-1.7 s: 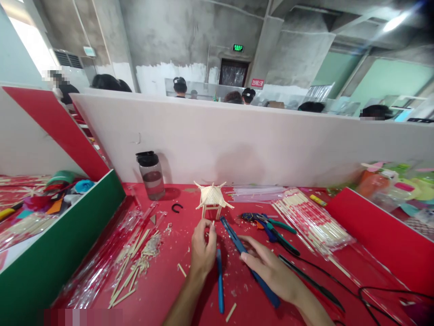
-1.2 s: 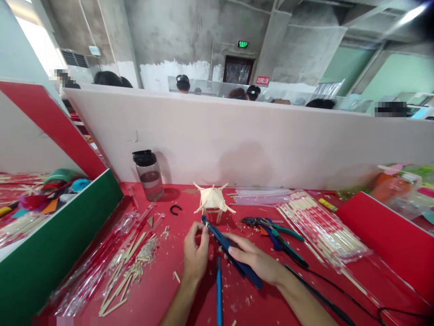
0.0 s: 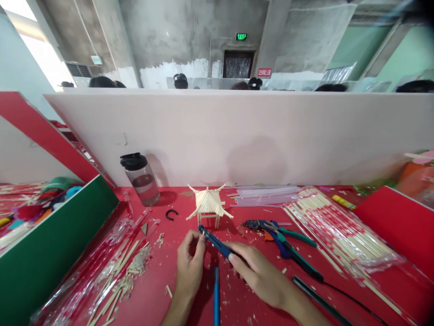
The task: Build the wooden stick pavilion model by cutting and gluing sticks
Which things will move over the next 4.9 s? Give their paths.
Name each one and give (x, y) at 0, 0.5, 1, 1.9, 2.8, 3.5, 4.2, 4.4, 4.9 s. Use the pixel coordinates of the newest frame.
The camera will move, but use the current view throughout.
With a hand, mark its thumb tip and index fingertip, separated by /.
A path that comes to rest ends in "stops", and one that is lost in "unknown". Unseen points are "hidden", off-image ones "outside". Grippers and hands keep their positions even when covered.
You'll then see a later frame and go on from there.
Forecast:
dark blue cutting pliers: (222, 248) (221, 248) (222, 248) (219, 248) (220, 247) (229, 254) (231, 260) stops
short wooden stick piece: (203, 233) (203, 234) (203, 234) (203, 236) (203, 235) (204, 237) (215, 232) (220, 222) (221, 220)
left hand: (205, 234)/(206, 245) (205, 235)/(207, 245) (207, 237)/(208, 247) (205, 238)/(205, 248) (207, 238)/(207, 248) (206, 239)/(205, 249) (217, 235)/(218, 241) (224, 224)/(221, 235) (227, 221)/(224, 229)
right hand: (228, 253)/(216, 241) (227, 254)/(216, 242) (225, 253)/(222, 257) (225, 251)/(227, 264) (227, 249)/(229, 261) (228, 262)/(236, 235) (241, 233)/(235, 216) (238, 222)/(232, 205) (231, 218)/(220, 212)

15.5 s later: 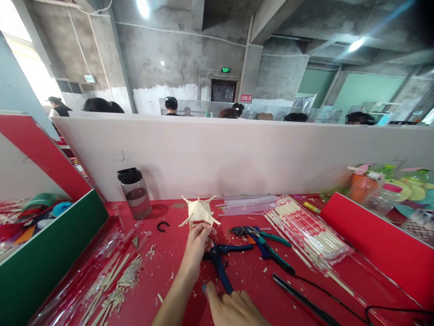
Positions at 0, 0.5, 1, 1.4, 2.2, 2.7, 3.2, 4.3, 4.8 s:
light blue pen: hidden (234, 262) (242, 247) (241, 243) (251, 255) (249, 237) (252, 218) (233, 226) (233, 226)
blue pen cap: hidden (226, 262) (230, 250) (233, 246) (237, 270) stops

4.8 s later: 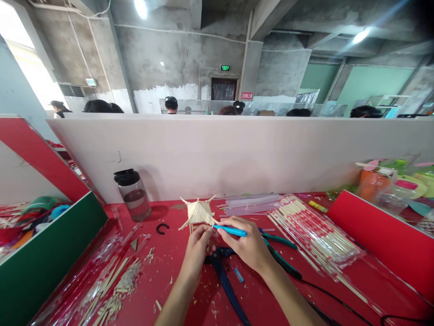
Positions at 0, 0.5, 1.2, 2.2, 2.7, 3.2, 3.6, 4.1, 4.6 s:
light blue pen: (231, 231) (232, 231) (233, 230) (233, 230) (256, 225) (250, 279) (245, 284) (243, 301) (239, 304)
short wooden stick piece: (211, 228) (211, 228) (212, 228) (212, 228) (212, 229) (206, 265) (204, 289) (211, 290) (212, 292)
left hand: (215, 226)/(214, 234) (215, 227)/(214, 234) (215, 227)/(214, 235) (215, 227)/(213, 234) (214, 229)/(211, 236) (209, 271)/(204, 279) (208, 294)/(204, 305) (216, 294)/(216, 298) (216, 295)/(216, 303)
right hand: (221, 230)/(217, 228) (221, 229)/(218, 228) (223, 228)/(220, 230) (223, 229)/(220, 230) (241, 224)/(233, 222) (250, 288)/(232, 271) (250, 290)/(229, 281) (229, 303)/(226, 287) (225, 308)/(226, 294)

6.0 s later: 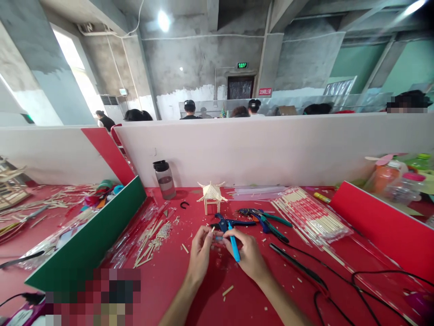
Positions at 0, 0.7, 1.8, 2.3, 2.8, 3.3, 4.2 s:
light blue pen: (234, 244) (235, 246) (236, 235) (239, 237) (241, 236) (239, 237) (221, 254)
short wooden stick piece: (213, 230) (211, 229) (205, 228) (209, 229) (210, 230) (210, 228) (199, 230)
left hand: (214, 231)/(216, 236) (212, 231)/(213, 237) (206, 229)/(206, 234) (209, 230)/(210, 235) (210, 230)/(211, 236) (209, 230)/(210, 235) (201, 232)/(202, 236)
right hand: (225, 240)/(224, 241) (223, 242)/(223, 240) (229, 233)/(224, 234) (230, 235)/(224, 235) (233, 235)/(225, 233) (232, 236)/(227, 236) (211, 263)/(209, 261)

